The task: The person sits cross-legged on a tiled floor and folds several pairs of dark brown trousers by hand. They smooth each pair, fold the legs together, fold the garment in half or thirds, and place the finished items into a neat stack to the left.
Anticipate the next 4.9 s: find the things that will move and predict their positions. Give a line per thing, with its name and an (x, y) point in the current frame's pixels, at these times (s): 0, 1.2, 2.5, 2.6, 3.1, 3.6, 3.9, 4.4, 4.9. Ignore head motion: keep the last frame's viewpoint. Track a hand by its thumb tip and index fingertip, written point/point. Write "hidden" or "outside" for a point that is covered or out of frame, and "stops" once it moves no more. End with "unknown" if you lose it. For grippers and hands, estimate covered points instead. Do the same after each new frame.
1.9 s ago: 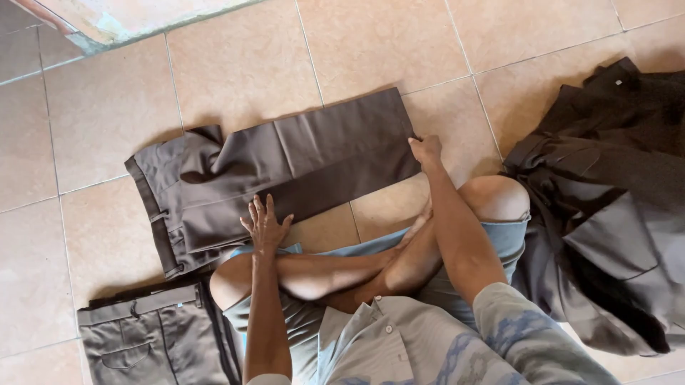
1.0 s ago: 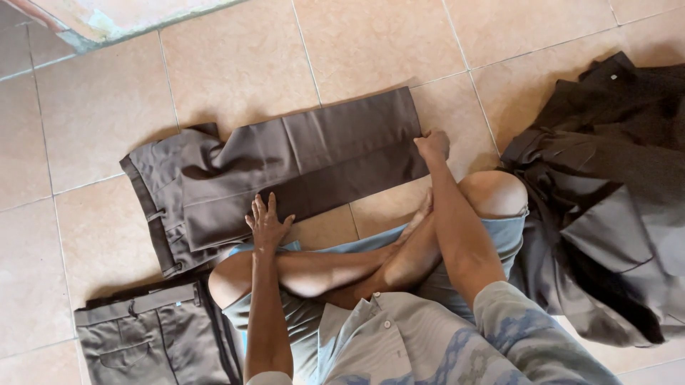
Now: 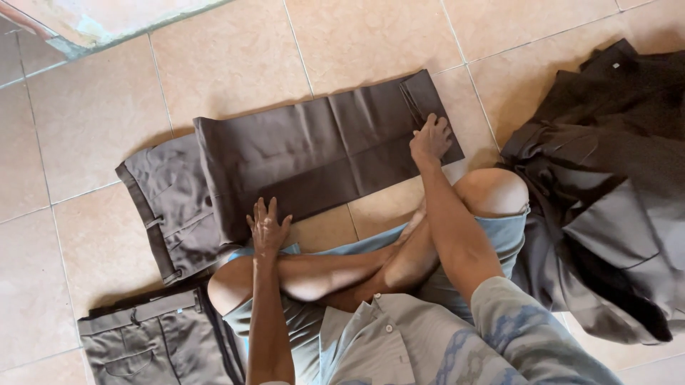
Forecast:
dark brown trousers: (291, 169) (287, 167) (269, 172) (267, 173) (281, 168) (282, 168) (282, 168) (284, 167) (311, 154)
left hand: (291, 218)/(274, 198) (290, 216)/(279, 201) (313, 187)/(308, 188) (297, 193)/(291, 192) (307, 193)/(305, 193) (299, 194)/(296, 197) (298, 195)/(295, 197) (304, 202)/(300, 185) (355, 185)/(357, 178)
right hand: (416, 132)/(433, 118) (429, 116)/(443, 111) (400, 130)/(410, 130) (395, 132)/(404, 133) (409, 131)/(421, 134) (401, 135)/(415, 135) (399, 133)/(414, 135) (398, 125)/(409, 121) (370, 87)/(382, 77)

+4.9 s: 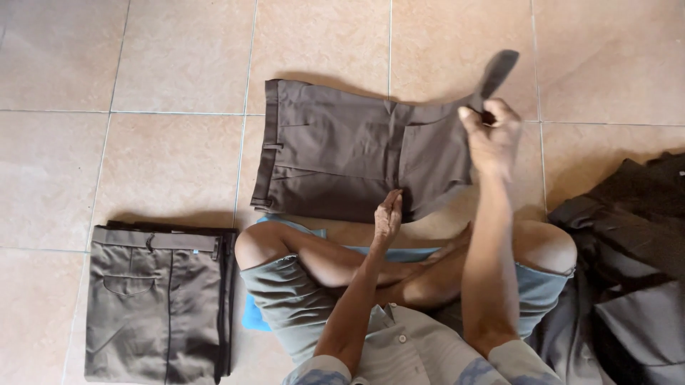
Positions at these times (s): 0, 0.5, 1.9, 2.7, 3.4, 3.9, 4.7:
dark brown trousers: (375, 152) (335, 152) (365, 156) (386, 150) (354, 120) (367, 150) (369, 148)
left hand: (399, 195)/(402, 189) (377, 201)/(390, 204) (307, 178)/(298, 181) (358, 174)/(350, 169) (374, 209)/(383, 201) (296, 202)/(292, 183) (306, 191)/(300, 192)
right hand: (464, 110)/(477, 105) (402, 165)/(410, 175) (422, 164)/(446, 148) (334, 142)/(358, 151) (393, 95)/(384, 72) (431, 166)/(440, 165) (426, 179)/(434, 179)

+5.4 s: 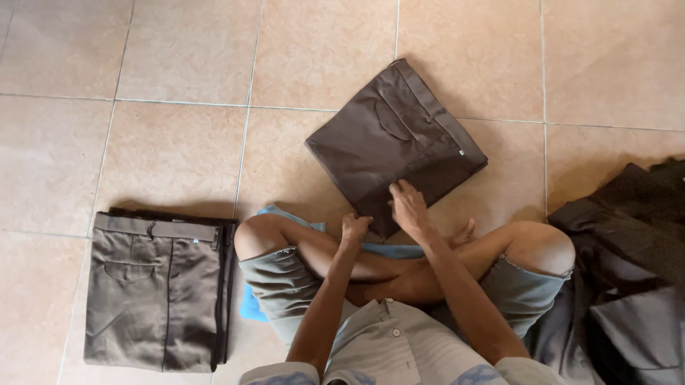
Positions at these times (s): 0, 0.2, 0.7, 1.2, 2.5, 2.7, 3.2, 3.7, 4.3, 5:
dark brown trousers: (396, 144) (392, 144) (389, 142) (394, 145) (361, 135) stops
left hand: (372, 218)/(365, 220) (333, 183)/(330, 189) (311, 141)/(308, 146) (351, 191)/(327, 184) (346, 183)/(315, 154) (348, 184)/(315, 154) (346, 181)/(317, 152) (329, 171)/(310, 155) (320, 163)/(307, 149) (316, 162)/(295, 159)
right hand: (390, 203)/(391, 188) (384, 230)/(368, 216) (387, 229)/(368, 216) (379, 228)/(368, 218) (380, 173)/(389, 149) (382, 175)/(392, 150) (378, 174)/(388, 151) (410, 158)/(423, 141) (413, 156)/(434, 141) (415, 154)/(435, 163)

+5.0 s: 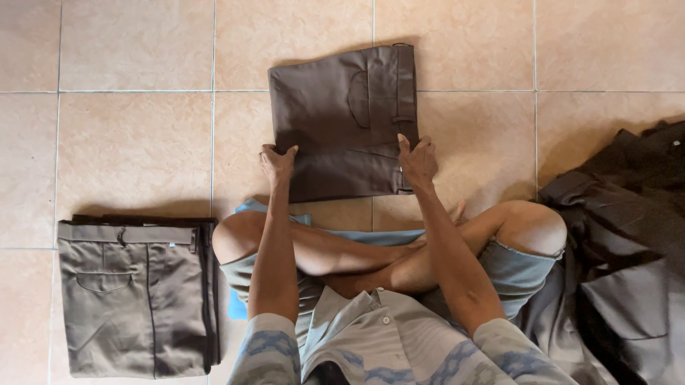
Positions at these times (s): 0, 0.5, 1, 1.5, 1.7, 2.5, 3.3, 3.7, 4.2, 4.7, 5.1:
dark brown trousers: (345, 124) (344, 125) (255, 140) outside (14, 361) (120, 317) (133, 294) stops
dark brown trousers: hidden hidden hidden hidden hidden hidden hidden (626, 265) (626, 265) (608, 274) (568, 263)
left hand: (295, 149)/(273, 147) (290, 147)/(283, 143) (184, 183)/(168, 173) outside outside (142, 376)/outside (343, 162)/(304, 129) (650, 220)/(639, 154) (683, 331)/outside (653, 279)/(623, 270) (595, 257)/(584, 249)
right hand: (401, 135)/(422, 143) (398, 127)/(412, 124) (306, 109)/(314, 100) (9, 271)/(31, 255) outside (157, 275)/(131, 255) (481, 158)/(516, 130) outside outside (605, 300)/(633, 325) outside

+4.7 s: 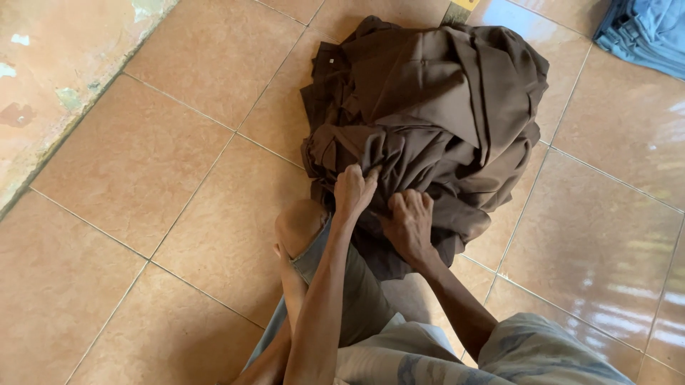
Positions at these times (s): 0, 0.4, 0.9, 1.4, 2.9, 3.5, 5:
dark brown trousers: (391, 171) (381, 184) (357, 157) (258, 154) (203, 288) (194, 302) (196, 339)
left hand: (377, 172)/(365, 184) (355, 189)/(350, 188) (298, 139)/(298, 152) (132, 176)/(137, 164) (162, 343)/(155, 336) (198, 319)/(163, 312) (177, 351)/(137, 359)
right hand: (378, 212)/(393, 215) (426, 130)/(451, 117) (361, 198)/(389, 155) (295, 162)/(333, 114) (180, 379)/(203, 345) (225, 306)/(221, 290) (203, 325)/(207, 319)

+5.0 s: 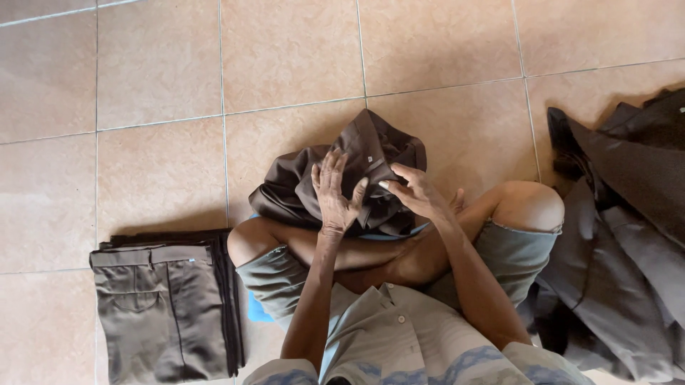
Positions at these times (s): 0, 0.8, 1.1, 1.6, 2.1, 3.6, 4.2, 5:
dark brown trousers: (342, 180) (340, 170) (337, 167) (345, 165) (341, 165) (344, 167) (309, 154) (350, 152)
left hand: (368, 180)/(347, 155) (271, 138)/(283, 145) (279, 135)/(287, 137) (374, 153)/(375, 142) (315, 119)/(321, 127) (368, 128)/(376, 130) (240, 135)/(242, 142) (222, 175)/(216, 180)
right hand: (386, 183)/(391, 183) (396, 177)/(408, 148) (386, 148)/(404, 151) (414, 132)/(421, 138) (388, 184)/(391, 170) (389, 140)/(384, 136) (363, 222)/(355, 197) (402, 176)/(403, 157)

